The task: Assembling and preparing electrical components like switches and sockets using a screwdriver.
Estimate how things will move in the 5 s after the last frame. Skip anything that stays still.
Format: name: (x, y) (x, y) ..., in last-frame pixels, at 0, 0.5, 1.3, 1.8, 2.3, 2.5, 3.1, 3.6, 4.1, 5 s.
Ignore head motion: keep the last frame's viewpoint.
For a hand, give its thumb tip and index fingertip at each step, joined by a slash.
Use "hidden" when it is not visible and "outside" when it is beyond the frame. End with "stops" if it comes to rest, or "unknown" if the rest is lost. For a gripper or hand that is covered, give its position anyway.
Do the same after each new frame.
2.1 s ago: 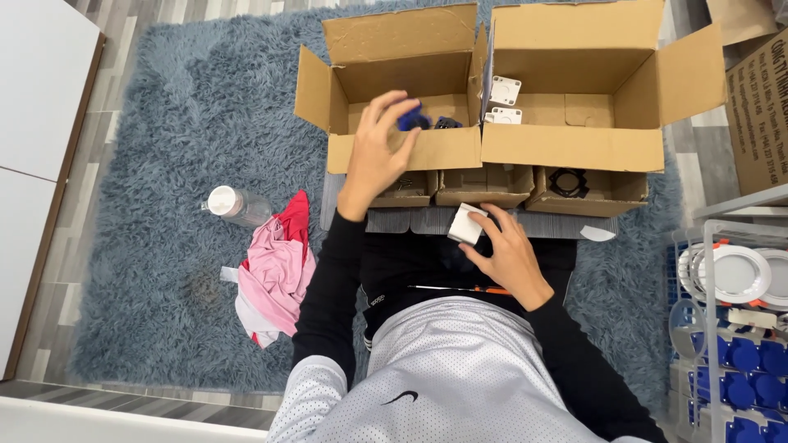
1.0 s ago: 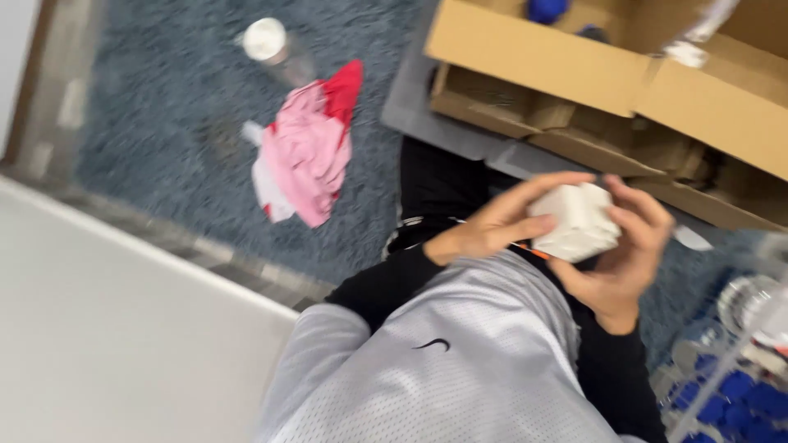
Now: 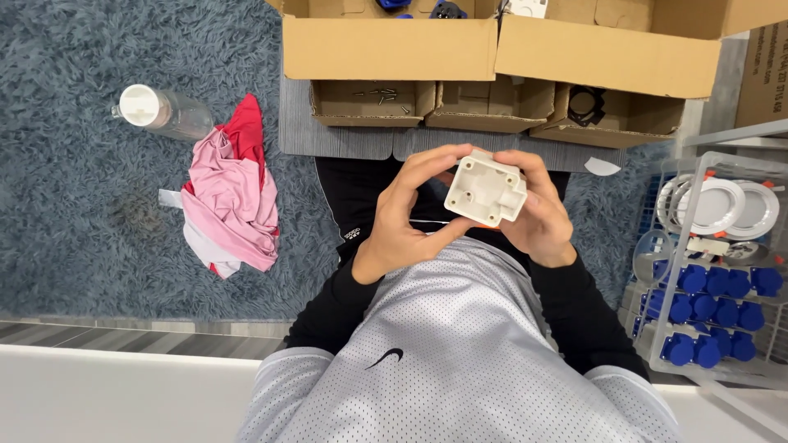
white plastic socket housing: (485, 190) (486, 184) (483, 189) (458, 175) (446, 185) (444, 187) (444, 192) stops
small white paper scrap: (601, 166) (601, 166) (601, 166) (601, 166) (592, 167) (590, 168) (550, 164) (489, 186) (471, 199) hidden
left hand: (482, 215)/(457, 152) (484, 238)/(471, 149) (480, 235)/(465, 145) (460, 226)/(433, 141) (469, 234)/(437, 149) (470, 235)/(438, 145) (488, 222)/(452, 153) (490, 213)/(456, 158) (483, 213)/(453, 159) (481, 219)/(453, 161)
right hand: (525, 197)/(501, 153) (472, 222)/(544, 152) (470, 232)/(545, 178) (605, 166)/(621, 162) (586, 176)/(598, 163) (595, 174)/(595, 168) (562, 174)/(552, 161) (495, 186)/(501, 172) (474, 203)/(475, 201) (472, 208)/(468, 213)

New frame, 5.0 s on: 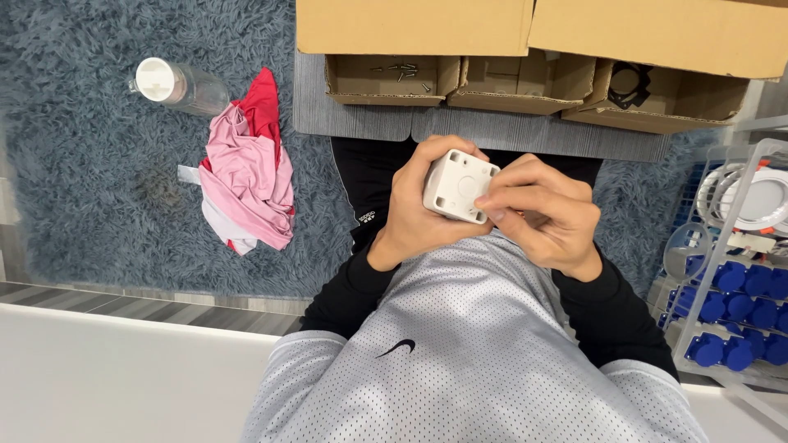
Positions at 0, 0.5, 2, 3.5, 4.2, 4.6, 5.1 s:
white plastic socket housing: (461, 186) (460, 182) (455, 180) (457, 185) (474, 215) (471, 211) (473, 207)
left hand: (497, 212)/(470, 149) (497, 210)/(470, 146) (491, 206)/(464, 146) (491, 211)/(469, 151) (514, 230)/(487, 178) (509, 220)/(482, 174) (511, 216)/(484, 169)
right hand: (488, 200)/(483, 205) (489, 197)/(484, 200) (478, 190)/(474, 188) (480, 199)/(476, 201) (507, 183)/(505, 179) (500, 178)/(497, 176) (500, 173)/(499, 169)

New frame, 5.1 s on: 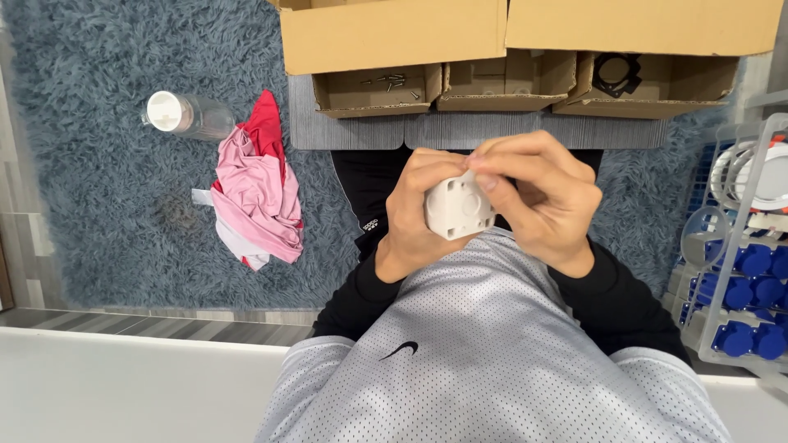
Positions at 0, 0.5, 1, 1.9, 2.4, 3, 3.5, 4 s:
white plastic socket housing: (459, 207) (456, 207) (454, 207) (461, 194) (460, 187) (491, 175) outside outside
small white paper scrap: (468, 176) (464, 178) (463, 180) (499, 145) (511, 133) (518, 127) stops
left hand: (499, 213)/(465, 169) (496, 214)/(461, 171) (494, 216)/(457, 170) (502, 207)/(466, 164) (477, 216)/(462, 144) (495, 206)/(484, 155) (473, 167)/(466, 140) (471, 166)/(467, 146)
right hand: (480, 172)/(478, 167) (476, 171)/(473, 170) (476, 177)/(471, 172) (498, 174)/(493, 170) (520, 142)/(512, 136) (499, 172)/(492, 130) outside outside

